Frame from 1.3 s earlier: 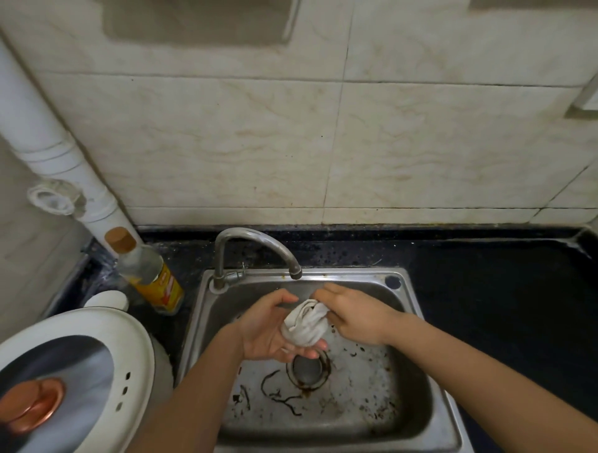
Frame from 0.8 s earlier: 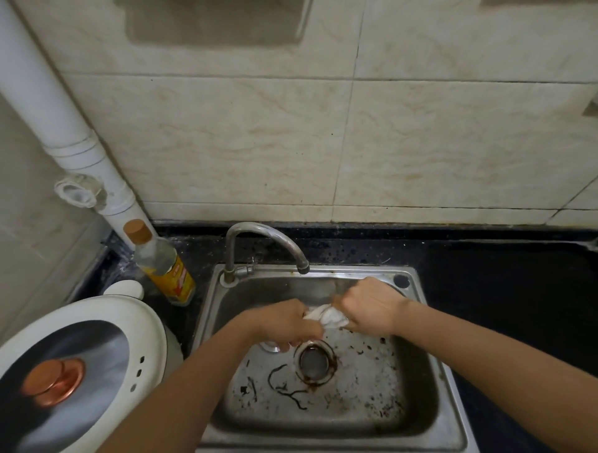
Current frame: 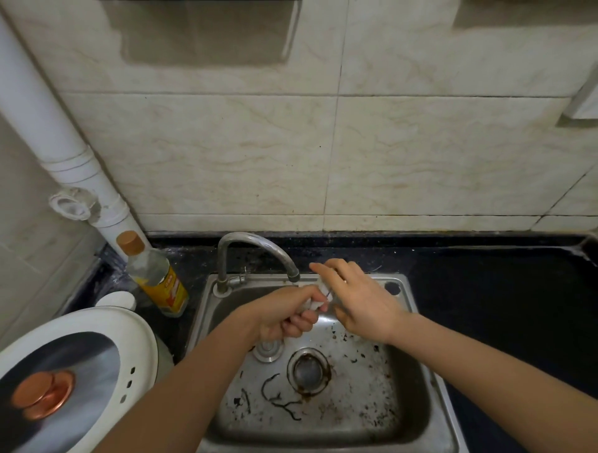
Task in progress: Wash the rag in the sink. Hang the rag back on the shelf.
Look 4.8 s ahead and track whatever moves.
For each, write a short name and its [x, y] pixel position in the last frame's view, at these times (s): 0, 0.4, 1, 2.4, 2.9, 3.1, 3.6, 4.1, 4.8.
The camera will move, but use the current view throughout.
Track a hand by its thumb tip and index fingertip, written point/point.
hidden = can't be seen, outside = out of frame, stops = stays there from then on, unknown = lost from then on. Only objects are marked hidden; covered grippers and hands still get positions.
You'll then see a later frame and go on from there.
white cloth rag: [319, 299] [328, 303] [322, 321] [293, 191] [286, 191] [288, 192] [287, 198] [273, 189] [231, 38]
left hand: [327, 301]/[325, 308] [332, 325]/[319, 323] [313, 312]/[309, 306] [281, 141]/[289, 170] [270, 117]/[281, 161] [275, 146]/[281, 158] [274, 183]/[275, 183] [218, 174]/[239, 171] [156, 0]/[164, 18]
right hand: [335, 309]/[314, 263] [340, 302]/[340, 294] [331, 334]/[339, 333] [313, 190]/[313, 146] [268, 198]/[265, 185] [289, 172]/[276, 198] [294, 166]/[286, 182] [317, 138]/[298, 161] outside

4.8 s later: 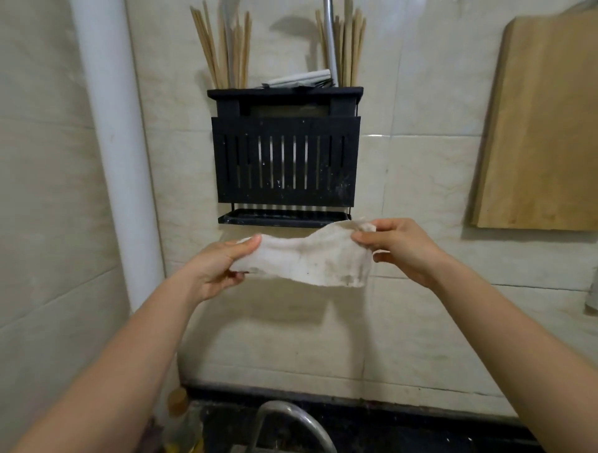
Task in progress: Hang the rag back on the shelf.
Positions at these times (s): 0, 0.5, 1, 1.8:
white cloth rag: [306, 259] [296, 228] [295, 222] [290, 219]
left hand: [265, 240]/[265, 245] [248, 204]/[252, 201] [244, 208]/[248, 217] [230, 208]/[235, 210]
right hand: [353, 237]/[350, 237] [344, 215]/[348, 213] stops

